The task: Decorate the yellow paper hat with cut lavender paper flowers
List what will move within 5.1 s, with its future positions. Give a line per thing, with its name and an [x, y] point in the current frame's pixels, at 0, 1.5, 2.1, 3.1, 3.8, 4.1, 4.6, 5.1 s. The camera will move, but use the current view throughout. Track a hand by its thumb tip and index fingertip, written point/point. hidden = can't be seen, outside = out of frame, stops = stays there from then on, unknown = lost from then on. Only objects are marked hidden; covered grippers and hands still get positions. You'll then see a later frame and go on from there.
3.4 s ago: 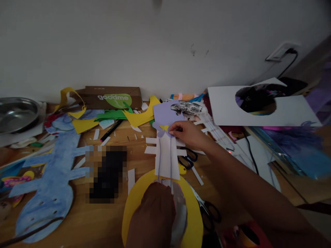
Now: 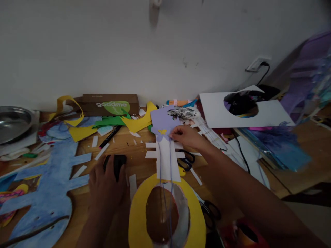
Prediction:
lavender yarn string: [171, 189] [172, 203] stops
left hand: [121, 164]/[112, 154] [157, 138]/[159, 140] [132, 145]/[132, 140] [110, 175]/[100, 167] [116, 173]/[106, 165] [108, 182]/[103, 173] [111, 188]/[100, 176] unknown
right hand: [171, 136]/[172, 138] [181, 142]/[171, 141] [196, 146]/[191, 138] [213, 170]/[208, 163] [208, 170]/[204, 162] [212, 169]/[208, 161] stops

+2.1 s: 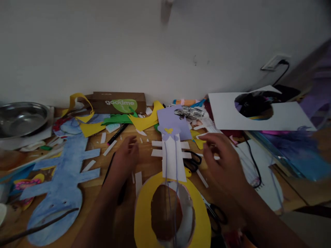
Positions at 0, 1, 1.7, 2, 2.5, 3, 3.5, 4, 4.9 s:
left hand: [138, 143]/[139, 138] [116, 171]/[107, 162] [122, 168]/[112, 161] [115, 177]/[109, 168] [117, 182]/[107, 171] unknown
right hand: [205, 147]/[199, 139] [221, 172]/[216, 165] [216, 172]/[212, 163] [220, 171]/[216, 163] [217, 171]/[213, 163] [219, 171]/[215, 163] [218, 173]/[214, 164] [220, 175]/[215, 166] [216, 176]/[211, 167]

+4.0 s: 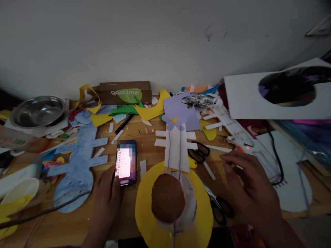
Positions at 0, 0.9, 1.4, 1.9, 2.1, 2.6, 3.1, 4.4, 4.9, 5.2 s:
left hand: [117, 177]/[118, 165] [123, 180]/[122, 163] [134, 179]/[116, 163] [126, 186]/[124, 171] [123, 184]/[120, 168] [122, 162]/[121, 151] [124, 165]/[123, 150] unknown
right hand: [227, 168]/[221, 158] [222, 169]/[217, 159] [227, 187]/[217, 176] [213, 206]/[199, 194] [215, 206]/[201, 195] [213, 200]/[199, 189] [210, 200]/[197, 190] [223, 208]/[210, 195] [223, 214]/[207, 202] [225, 213]/[209, 201]

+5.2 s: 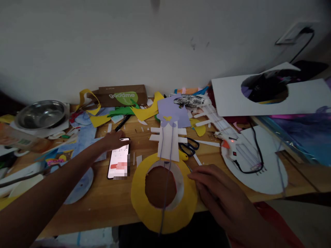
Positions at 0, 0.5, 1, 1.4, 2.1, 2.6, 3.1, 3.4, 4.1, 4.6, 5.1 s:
yellow paper hat with white neck and lavender flower: [167, 161] [167, 161] [167, 160] [167, 165] [165, 165] [164, 164] [163, 164] [164, 165] [156, 154] [160, 162] [160, 164]
lavender yarn string: [167, 186] [167, 186] [167, 186] [167, 186] [167, 186] [169, 170] [168, 169] [156, 176] [156, 176] [156, 176] [162, 166]
large dark-handled scissors: [187, 146] [187, 146] [187, 146] [187, 146] [187, 146] [187, 146] [187, 146] [187, 146] [187, 141] [193, 163] [203, 198]
left hand: [130, 141]/[124, 138] [134, 144]/[132, 140] [157, 151]/[159, 147] [151, 143]/[159, 144] [153, 141]/[159, 142] [154, 147]/[161, 147] [154, 153]/[160, 150] [149, 166]/[152, 160] [142, 157]/[145, 153] [132, 162]/[134, 157] [159, 179]/[166, 178]
right hand: [201, 187]/[189, 178] [192, 196]/[178, 187] [180, 156]/[178, 154] [175, 155]/[173, 155] [195, 153]/[193, 154] [178, 181]/[169, 171] [173, 180]/[165, 174] [194, 165]/[188, 161] [192, 145]/[191, 145] unknown

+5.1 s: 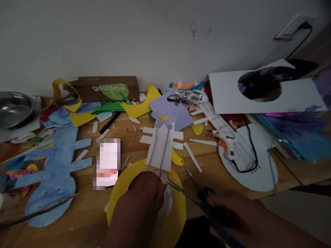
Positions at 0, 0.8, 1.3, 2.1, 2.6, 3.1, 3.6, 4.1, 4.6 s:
large dark-handled scissors: [207, 209] [201, 196] [201, 195] [199, 193] stops
left hand: [157, 190]/[164, 187] [157, 183]/[159, 188] [155, 184]/[160, 185] [156, 185]/[160, 190] [157, 184]/[160, 188] stops
right hand: [213, 226]/[205, 212] [196, 203]/[202, 208] [194, 200]/[202, 206] [194, 198]/[202, 206] [195, 201]/[205, 205] [194, 200]/[205, 204] [195, 200]/[204, 204] [193, 199]/[204, 202] [192, 200]/[206, 200]

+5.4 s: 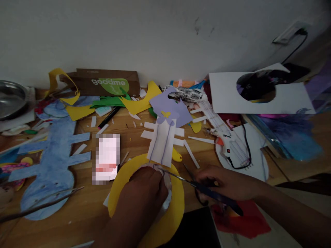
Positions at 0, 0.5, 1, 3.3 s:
yellow paper hat with white neck and lavender flower: [158, 165] [155, 166] [155, 166] [165, 205]
lavender yarn string: [161, 172] [128, 181] [89, 192] hidden
large dark-handled scissors: [199, 187] [202, 161] [197, 156] [261, 188]
right hand: [199, 200]/[206, 200] [212, 167]/[208, 163] [205, 164]/[196, 155] [274, 217]/[247, 177]

